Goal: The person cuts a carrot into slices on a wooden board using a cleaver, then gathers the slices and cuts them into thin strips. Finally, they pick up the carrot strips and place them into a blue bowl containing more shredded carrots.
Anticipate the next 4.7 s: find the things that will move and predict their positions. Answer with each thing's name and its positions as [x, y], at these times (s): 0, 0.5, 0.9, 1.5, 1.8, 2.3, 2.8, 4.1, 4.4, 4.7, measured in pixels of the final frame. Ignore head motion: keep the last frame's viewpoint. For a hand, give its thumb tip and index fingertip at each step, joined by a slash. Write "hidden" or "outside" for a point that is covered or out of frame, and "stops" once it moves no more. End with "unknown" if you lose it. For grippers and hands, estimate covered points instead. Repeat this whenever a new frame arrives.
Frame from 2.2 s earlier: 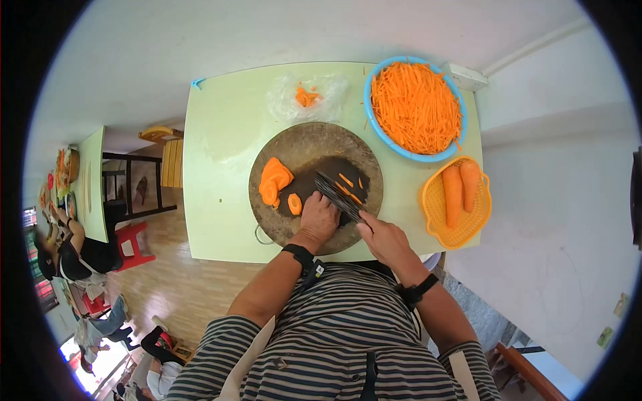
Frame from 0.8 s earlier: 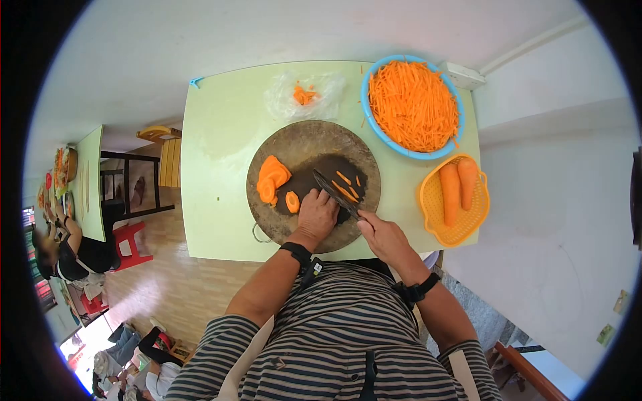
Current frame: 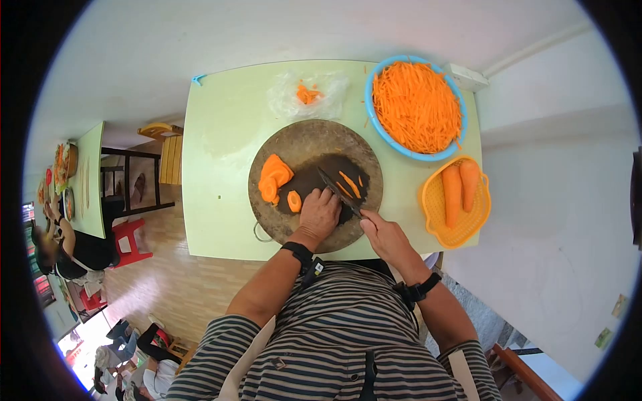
dark steel cleaver: [339, 191] [338, 192] [334, 185] [333, 175] [338, 193] [332, 180] [339, 193] [341, 186] [340, 188] [338, 184]
right hand: [364, 221]/[363, 213] [360, 222]/[362, 212] [358, 214]/[359, 206] [353, 201]/[352, 194] [362, 221]/[362, 213] [353, 207]/[354, 199] [363, 221]/[363, 214] [362, 211]/[360, 208] [365, 218]/[363, 214] [358, 209]/[357, 203]

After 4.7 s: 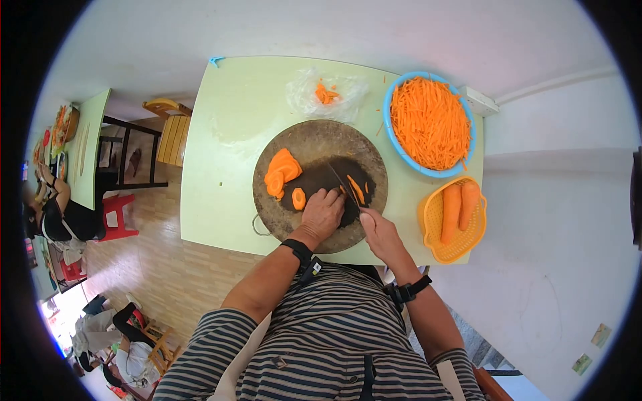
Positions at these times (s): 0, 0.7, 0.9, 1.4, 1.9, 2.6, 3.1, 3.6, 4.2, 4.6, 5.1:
right hand: [364, 215]/[362, 209] [368, 223]/[365, 223] [366, 218]/[363, 215] [370, 216]/[364, 215] [370, 217]/[363, 219] [372, 216]/[364, 217] [376, 221]/[367, 223] [377, 219]/[370, 221] [377, 221]/[371, 220] [372, 224]/[367, 222] [372, 225]/[367, 223]

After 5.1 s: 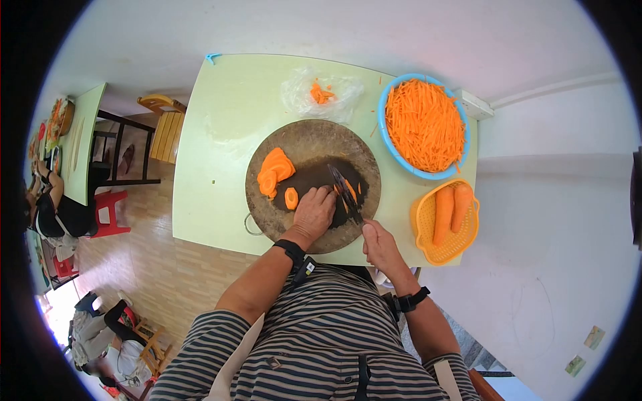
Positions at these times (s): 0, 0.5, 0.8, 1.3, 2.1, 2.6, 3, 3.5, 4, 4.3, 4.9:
dark steel cleaver: [345, 193] [345, 195] [344, 193] [342, 191] [342, 186] [341, 187] [338, 183] [342, 173] [340, 181] [340, 180] [339, 175]
right hand: [365, 225]/[360, 224] [364, 225]/[358, 224] [363, 224]/[358, 224] [360, 220]/[355, 221] [362, 217]/[355, 218] [361, 217]/[356, 218] [356, 211]/[352, 211] [361, 202]/[352, 206] [358, 210]/[352, 211] [357, 209]/[352, 210] [358, 203]/[350, 206]

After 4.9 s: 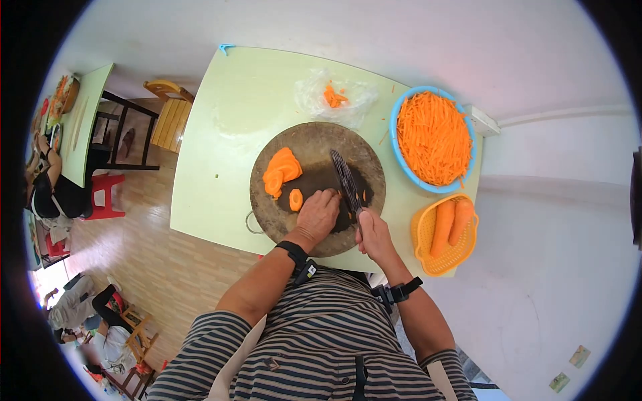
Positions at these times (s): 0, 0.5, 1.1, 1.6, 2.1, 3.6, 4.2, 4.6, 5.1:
dark steel cleaver: [346, 181] [346, 184] [345, 184] [348, 184] [345, 187] [352, 195] [360, 197] [352, 209] [356, 208]
small oval carrot slice: [296, 199] [296, 199] [296, 199] [296, 199] [296, 199] [296, 199] [296, 196] [317, 203] [334, 210]
left hand: [335, 208]/[339, 195] [335, 208]/[340, 195] [336, 208]/[339, 197] [336, 208]/[339, 197] [336, 208]/[340, 196] [299, 211]/[294, 203] [299, 203]/[292, 191] [316, 208]/[310, 200] [331, 216]/[329, 207]
right hand: [363, 211]/[355, 212] [362, 216]/[354, 215] [361, 215]/[354, 215] [364, 216]/[357, 215] [362, 218]/[355, 218] [375, 226]/[366, 237] [379, 227]/[369, 232] [374, 238]/[364, 244] [373, 239]/[366, 236]

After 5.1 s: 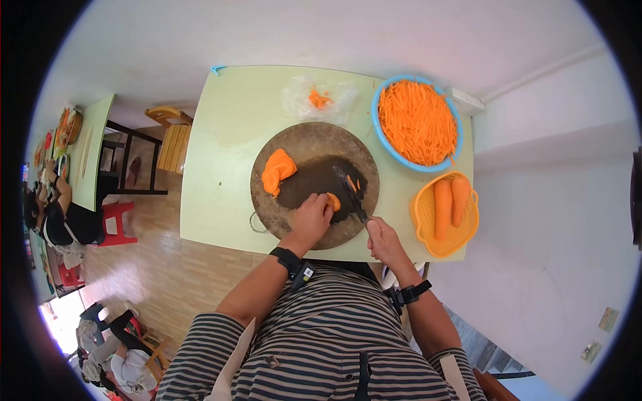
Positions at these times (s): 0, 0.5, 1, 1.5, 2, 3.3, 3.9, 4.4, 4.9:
dark steel cleaver: [350, 194] [338, 207] [336, 207] [338, 203] [336, 206] [331, 197] [332, 199] [336, 204] [338, 204]
right hand: [370, 221]/[364, 222] [358, 239]/[359, 230] [354, 240]/[357, 231] [357, 231]/[358, 223] [353, 238]/[356, 228] [350, 225]/[352, 220] [351, 227]/[353, 221] [353, 232]/[356, 226] [357, 230]/[357, 225]

